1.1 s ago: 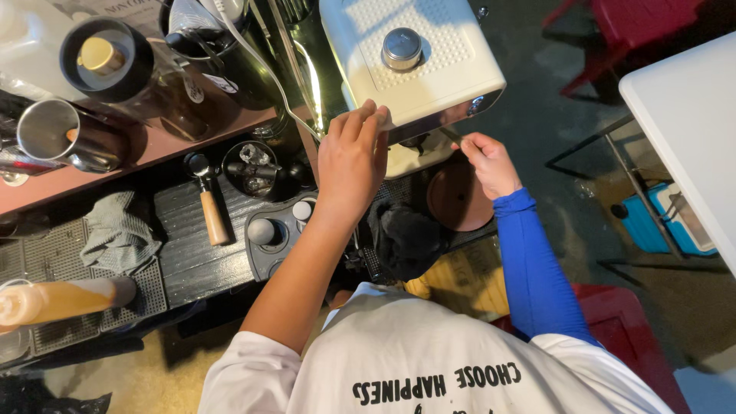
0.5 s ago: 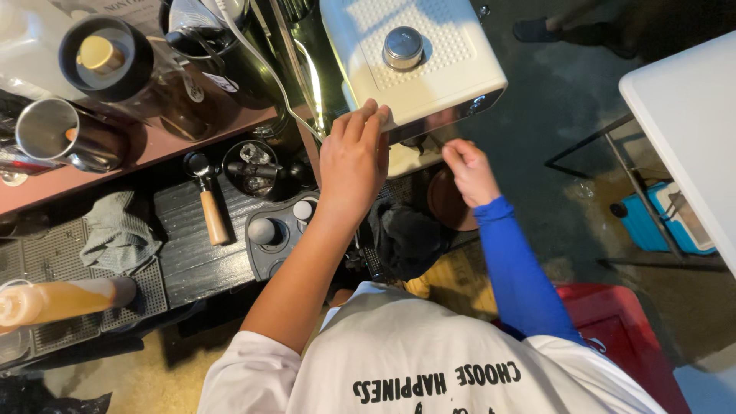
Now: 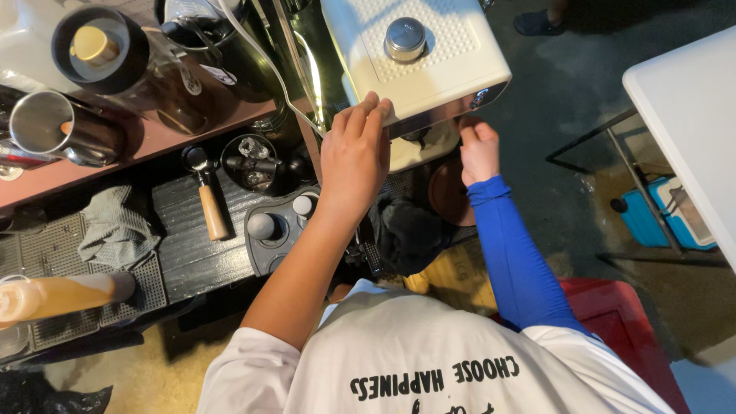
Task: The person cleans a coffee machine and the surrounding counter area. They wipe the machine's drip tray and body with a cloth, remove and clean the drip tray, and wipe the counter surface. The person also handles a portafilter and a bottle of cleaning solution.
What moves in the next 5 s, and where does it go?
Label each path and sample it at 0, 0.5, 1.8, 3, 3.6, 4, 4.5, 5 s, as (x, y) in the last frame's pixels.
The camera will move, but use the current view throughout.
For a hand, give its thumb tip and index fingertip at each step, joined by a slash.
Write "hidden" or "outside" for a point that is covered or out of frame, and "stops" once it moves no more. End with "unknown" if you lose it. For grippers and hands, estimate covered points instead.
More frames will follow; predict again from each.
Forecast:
small dark cleaning brush: hidden hidden hidden (464, 124) (439, 131) (444, 127) (452, 125) (453, 137)
right hand: (460, 128)/(455, 126) (458, 127)/(450, 120) (458, 121)/(452, 116) (470, 125)/(466, 133) (450, 136)/(446, 140) (454, 134)/(448, 136) (461, 129)/(453, 125) (467, 131)/(459, 134)

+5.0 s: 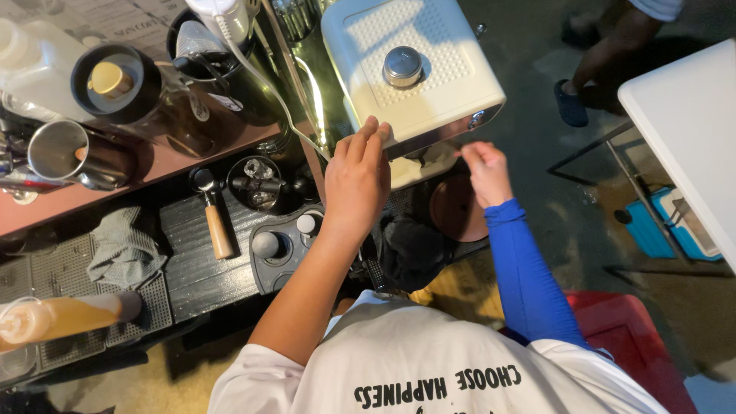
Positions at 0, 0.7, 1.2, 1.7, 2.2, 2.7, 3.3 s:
small dark cleaning brush: (452, 153) (463, 147) (438, 159) (457, 147) (436, 155) (436, 159) (438, 165)
left hand: (380, 158)/(382, 127) (382, 159)/(384, 126) (381, 156)/(384, 124) (382, 159)/(385, 128) (382, 162)/(383, 124) (400, 193)/(388, 132) (401, 186)/(386, 130)
right hand: (465, 147)/(458, 151) (470, 146)/(466, 150) (457, 152)/(453, 155) (460, 151)/(455, 153) (444, 162)/(440, 159) (443, 165)/(438, 161) (452, 163)/(446, 163)

